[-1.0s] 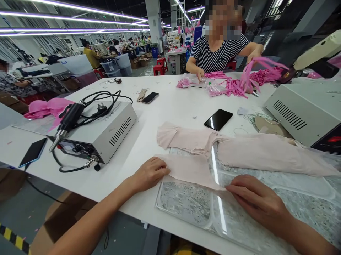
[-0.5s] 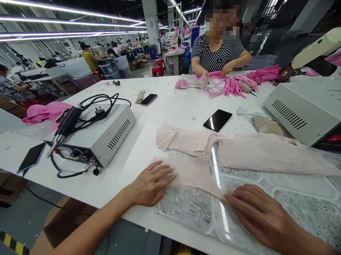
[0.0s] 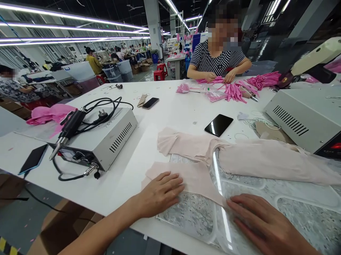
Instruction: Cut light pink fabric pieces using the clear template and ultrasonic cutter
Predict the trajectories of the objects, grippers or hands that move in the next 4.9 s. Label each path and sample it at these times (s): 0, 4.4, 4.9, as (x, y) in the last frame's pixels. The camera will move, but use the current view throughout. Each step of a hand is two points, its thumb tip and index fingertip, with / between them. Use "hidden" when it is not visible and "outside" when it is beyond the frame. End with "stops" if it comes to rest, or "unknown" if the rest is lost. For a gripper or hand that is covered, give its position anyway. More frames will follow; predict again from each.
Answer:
right hand: (239, 214)/(226, 203) (206, 150)/(205, 148) (205, 150)/(204, 149)

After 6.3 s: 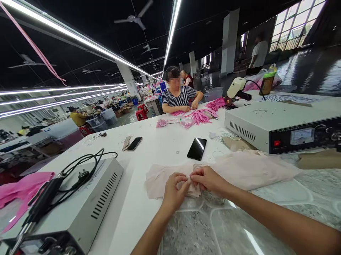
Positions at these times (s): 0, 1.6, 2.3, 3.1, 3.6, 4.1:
sheer light pink fabric piece: hidden (243, 173) (245, 172) (246, 176) (264, 219) (284, 249)
left hand: (188, 180)/(189, 183) (228, 203)/(228, 195) (223, 183)/(229, 187) (238, 183)/(240, 183) (247, 254)/outside outside

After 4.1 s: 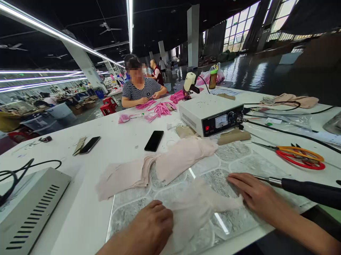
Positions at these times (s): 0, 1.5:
left hand: (171, 228)/(168, 240) (227, 217)/(232, 204)
right hand: (245, 189)/(226, 180) (277, 207)/(266, 196)

